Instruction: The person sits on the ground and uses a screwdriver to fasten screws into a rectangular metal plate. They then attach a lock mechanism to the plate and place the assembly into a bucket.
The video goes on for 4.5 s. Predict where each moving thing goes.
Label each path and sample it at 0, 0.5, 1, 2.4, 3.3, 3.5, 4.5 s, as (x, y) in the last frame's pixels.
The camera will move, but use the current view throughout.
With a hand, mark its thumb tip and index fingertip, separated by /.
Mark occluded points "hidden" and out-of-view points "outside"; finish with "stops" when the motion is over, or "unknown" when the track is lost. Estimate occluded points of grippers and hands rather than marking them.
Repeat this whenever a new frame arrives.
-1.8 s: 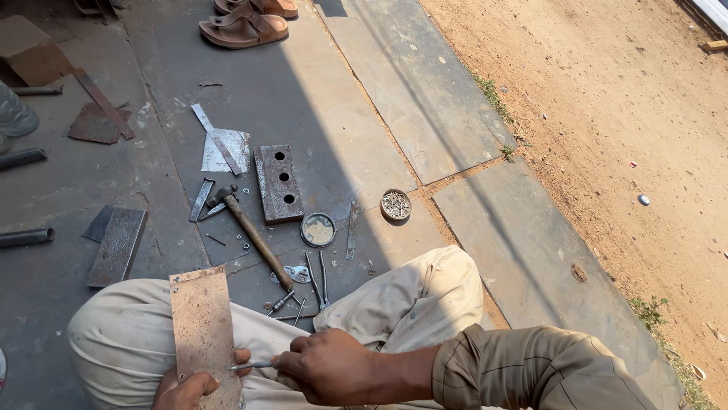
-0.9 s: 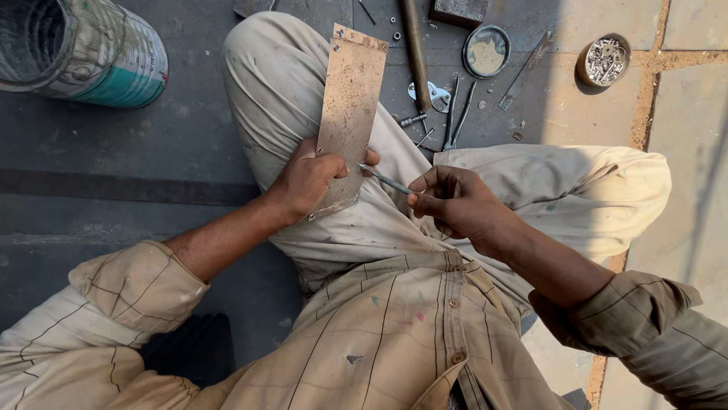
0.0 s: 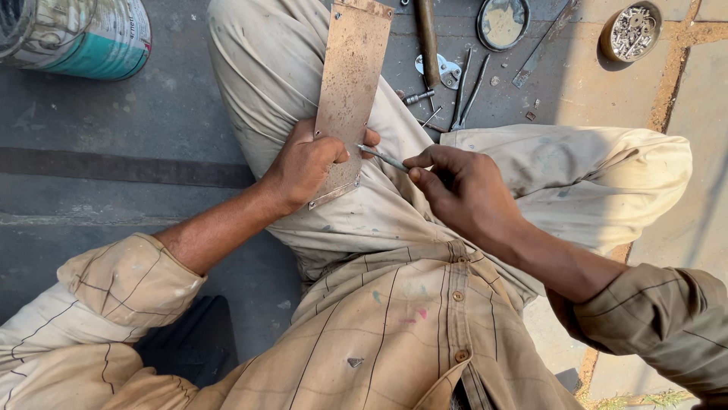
right hand: (418, 172)/(414, 166) (422, 185)/(417, 165) (427, 194)/(424, 170) (420, 179)/(426, 182) (425, 176)/(414, 161) (409, 184)/(410, 180) (415, 160)/(421, 180)

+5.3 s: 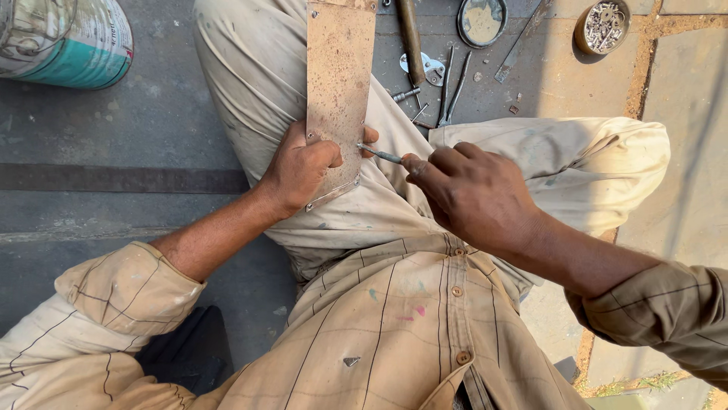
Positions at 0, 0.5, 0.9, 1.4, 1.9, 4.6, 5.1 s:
black-handled screwdriver: (407, 163) (407, 158) (415, 163) (416, 160) (412, 158) (497, 67) (497, 67)
right hand: (419, 175)/(421, 167) (421, 181)/(416, 156) (412, 158)/(425, 155) (410, 166)/(420, 151) (410, 165)/(423, 155) (400, 25)/(399, 7) (400, 13)/outside

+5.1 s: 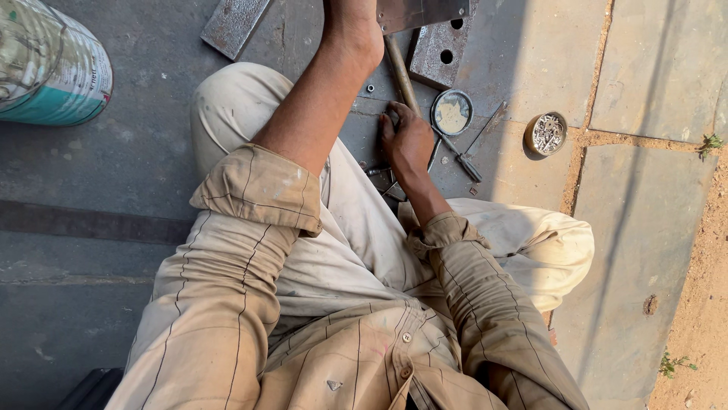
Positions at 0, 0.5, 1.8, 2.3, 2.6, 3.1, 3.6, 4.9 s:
rectangular metal plate: hidden outside (510, 50) (547, 80) (548, 83) (555, 88) (493, 69) (473, 141)
dark grey square lock mechanism: (392, 116) (357, 113) (532, 151) (516, 116) (512, 113) (508, 118) (472, 100) (458, 157)
right hand: (383, 111)/(391, 98) (323, 112)/(342, 80) (521, 179)/(545, 144) (502, 151)/(546, 103) (502, 148)/(543, 99) (499, 152)/(535, 101) (510, 151)/(513, 138) (474, 161)/(474, 156)

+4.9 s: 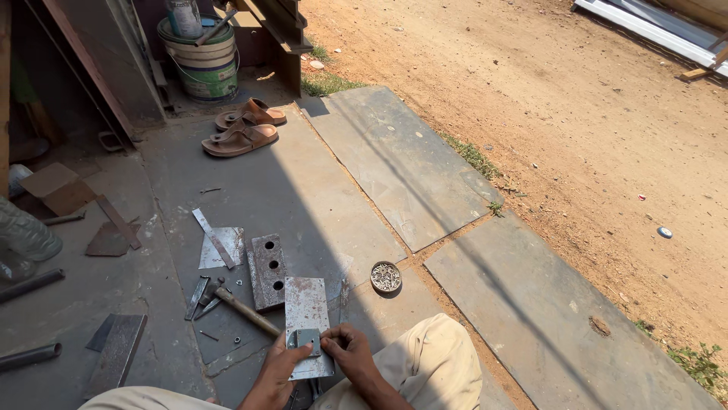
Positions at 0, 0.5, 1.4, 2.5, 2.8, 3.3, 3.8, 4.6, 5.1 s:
rectangular metal plate: (308, 326) (309, 323) (312, 308) (304, 301) (313, 294) (320, 302) (321, 307) (311, 315) (320, 310)
dark grey square lock mechanism: (307, 343) (307, 342) (313, 336) (308, 332) (312, 328) (318, 336) (318, 338) stops
left hand: (312, 341)/(311, 326) (312, 340)/(311, 323) (315, 340)/(310, 317) (310, 336)/(304, 313) (316, 337)/(309, 311) (320, 344)/(317, 317) (319, 345)/(316, 319) (317, 343)/(311, 326) (321, 347)/(310, 334)
right hand: (320, 337)/(319, 334) (321, 339)/(319, 332) (331, 346)/(331, 330) (322, 347)/(330, 326) (349, 326)/(347, 325) (334, 338)/(339, 336) (332, 340)/(337, 333) (344, 337)/(344, 330) (342, 339)/(339, 336)

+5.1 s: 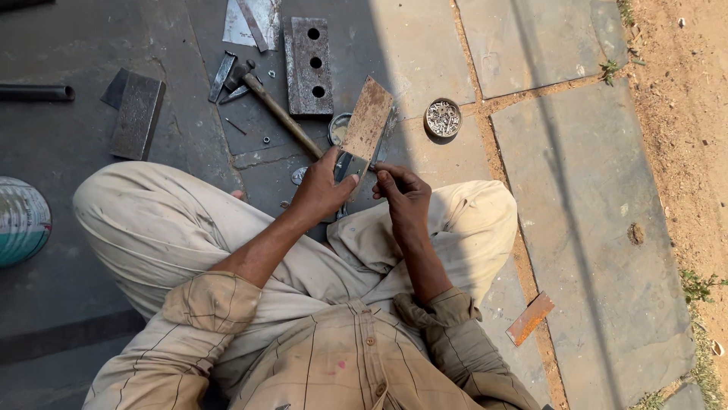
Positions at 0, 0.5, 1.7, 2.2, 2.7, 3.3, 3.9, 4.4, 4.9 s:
rectangular metal plate: (364, 134) (368, 140) (370, 152) (370, 153) (373, 157) (378, 160) (378, 160) (380, 158) (378, 154)
dark grey square lock mechanism: (351, 169) (347, 171) (353, 183) (350, 183) (351, 185) (352, 192) (352, 191) (354, 191) (354, 186)
left hand: (356, 175)/(346, 157) (358, 185)/(354, 178) (357, 191)/(352, 182) (355, 192)/(354, 183) (356, 195)/(356, 182) (359, 198)/(355, 187) (358, 200)/(354, 190) (358, 197)/(354, 188) (362, 195)/(355, 180)
right hand: (382, 175)/(378, 169) (358, 173)/(359, 170) (354, 177)/(356, 174) (354, 179)/(357, 178) (355, 184)/(358, 181) (361, 190)/(362, 187) (359, 191)/(361, 186) (358, 189)/(361, 186) (373, 187)/(362, 173)

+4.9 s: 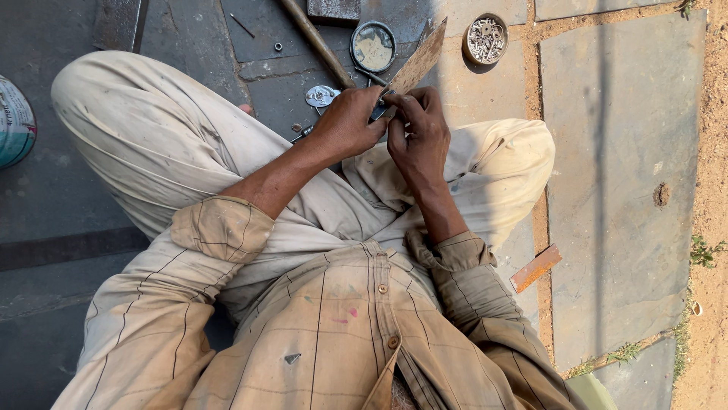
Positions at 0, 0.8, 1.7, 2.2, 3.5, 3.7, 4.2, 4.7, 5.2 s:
rectangular metal plate: (412, 73) (412, 74) (418, 108) (388, 74) outside outside hidden hidden hidden
dark grey square lock mechanism: (380, 109) (379, 110) hidden hidden outside outside hidden hidden hidden
left hand: (387, 122)/(381, 104) (392, 122)/(393, 106) (405, 132)/(398, 130) (342, 119)/(346, 108) outside outside outside unknown
right hand: (403, 112)/(393, 95) (387, 113)/(393, 107) (372, 99)/(385, 95) (343, 95)/(358, 90) (221, 195)/(245, 119) (212, 172)/(229, 144) (247, 213)/(243, 164) (507, 140)/(530, 139) (494, 132)/(517, 128)

